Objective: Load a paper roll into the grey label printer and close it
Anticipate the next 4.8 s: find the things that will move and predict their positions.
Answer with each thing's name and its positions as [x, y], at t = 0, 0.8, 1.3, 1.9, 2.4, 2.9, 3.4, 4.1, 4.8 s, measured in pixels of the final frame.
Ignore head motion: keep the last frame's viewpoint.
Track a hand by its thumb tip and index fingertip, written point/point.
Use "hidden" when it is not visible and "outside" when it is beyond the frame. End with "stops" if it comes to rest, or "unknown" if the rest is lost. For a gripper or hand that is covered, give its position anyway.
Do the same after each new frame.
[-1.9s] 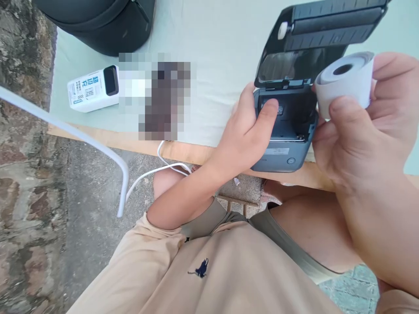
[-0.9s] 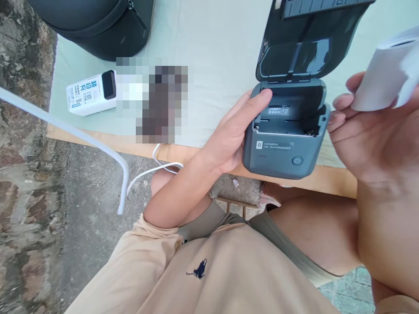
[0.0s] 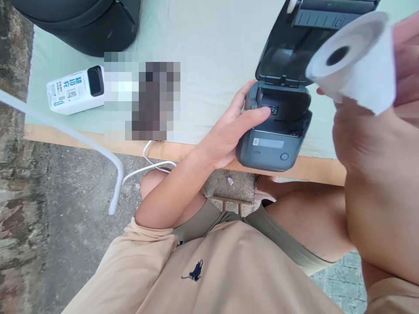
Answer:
grey label printer: [275, 120] [276, 118] [274, 119] [275, 121] [274, 115] [275, 114] [283, 117] [280, 121] [278, 116]
thick white paper roll: [333, 89] [296, 111] [294, 116] [298, 110] [284, 127] [284, 130] [291, 139] [288, 159] [281, 154]
left hand: [269, 95]/[268, 77] [254, 90]/[274, 80] [274, 114]/[270, 76] [274, 117]/[270, 76] [279, 116]/[266, 79] [289, 121]/[262, 75] [282, 140]/[263, 80] [277, 102]/[270, 78] [245, 86]/[272, 100]

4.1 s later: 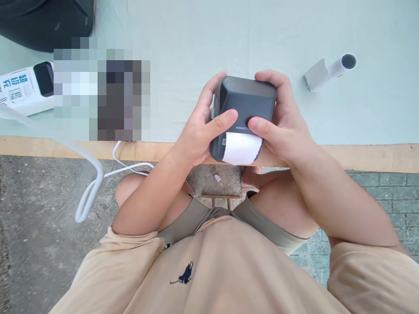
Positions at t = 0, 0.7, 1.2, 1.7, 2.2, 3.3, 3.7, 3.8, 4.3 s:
grey label printer: [244, 115] [241, 110] [243, 104] [242, 106] [235, 104] [237, 104] [238, 104] [237, 108] [238, 109]
thick white paper roll: [242, 147] [235, 142] [252, 112] [283, 96] [308, 84] [285, 98] stops
thin white paper roll: [335, 70] [335, 70] [335, 70] [335, 70] [335, 70] [363, 44] [369, 34] [271, 89] [250, 99]
left hand: [235, 97]/[232, 75] [209, 83]/[235, 95] [232, 93]/[238, 94] [230, 93]/[234, 94] [215, 90]/[229, 93] [219, 89]/[230, 91] [222, 90]/[230, 91] [225, 92]/[231, 89] [227, 97]/[232, 89]
right hand: [248, 130]/[250, 80] [246, 144]/[259, 60] [276, 69]/[295, 84] unknown

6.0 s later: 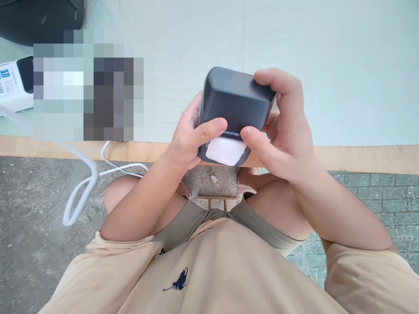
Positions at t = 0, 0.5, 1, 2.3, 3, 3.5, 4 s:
thick white paper roll: [280, 99] [280, 99] [280, 99] [280, 99] [280, 99] [289, 88] [304, 69]
thin white paper roll: [226, 151] [230, 142] [230, 143] [386, 60] [331, 86] stops
left hand: [233, 113]/[232, 98] [199, 83]/[231, 92] [198, 85]/[224, 91] [223, 96]/[232, 92] stops
right hand: [239, 131]/[246, 79] [259, 123]/[254, 82] [243, 133]/[247, 79] [388, 49]/[343, 39] [317, 102]/[363, 46] unknown

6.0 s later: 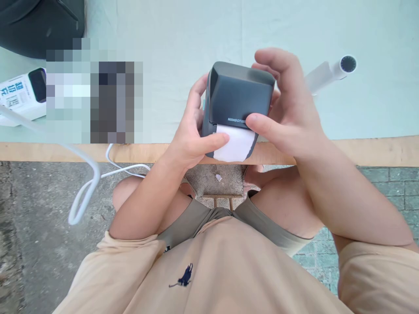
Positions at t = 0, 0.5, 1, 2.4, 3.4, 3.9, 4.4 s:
thick white paper roll: [234, 143] [233, 145] [230, 145] [252, 98] [287, 93] stops
thin white paper roll: [333, 72] [333, 72] [333, 72] [333, 72] [333, 72] [362, 50] [292, 82]
left hand: [231, 132]/[216, 78] [209, 92]/[228, 94] [208, 87]/[222, 97] [222, 99]/[226, 87] [228, 92]/[229, 89] [231, 96]/[230, 89] [227, 98]/[229, 89]

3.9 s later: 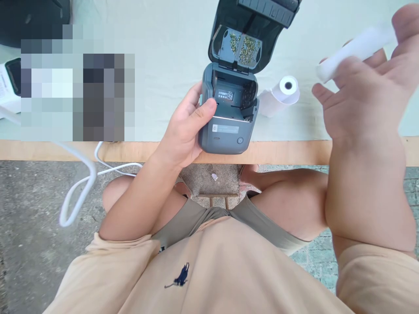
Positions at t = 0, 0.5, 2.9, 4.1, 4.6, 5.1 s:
grey label printer: [229, 105] [231, 106] [231, 119] [229, 120] stops
thin white paper roll: [355, 52] hidden [229, 151] [228, 150] stops
right hand: [328, 75]/[378, 14] [264, 105]/[274, 35] [227, 130]/[235, 76] stops

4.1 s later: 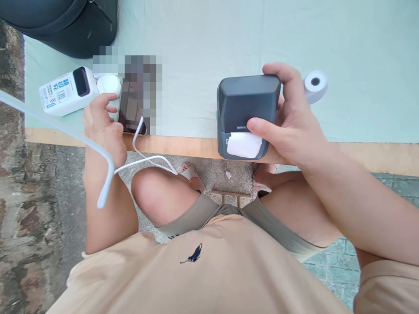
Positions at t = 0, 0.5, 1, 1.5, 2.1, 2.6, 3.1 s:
left hand: [126, 133]/[113, 96] [128, 94]/[135, 71] [117, 106]/[114, 58] [125, 99]/[116, 65] [132, 73]/[115, 56] [117, 90]/[122, 61] [109, 89]/[118, 60]

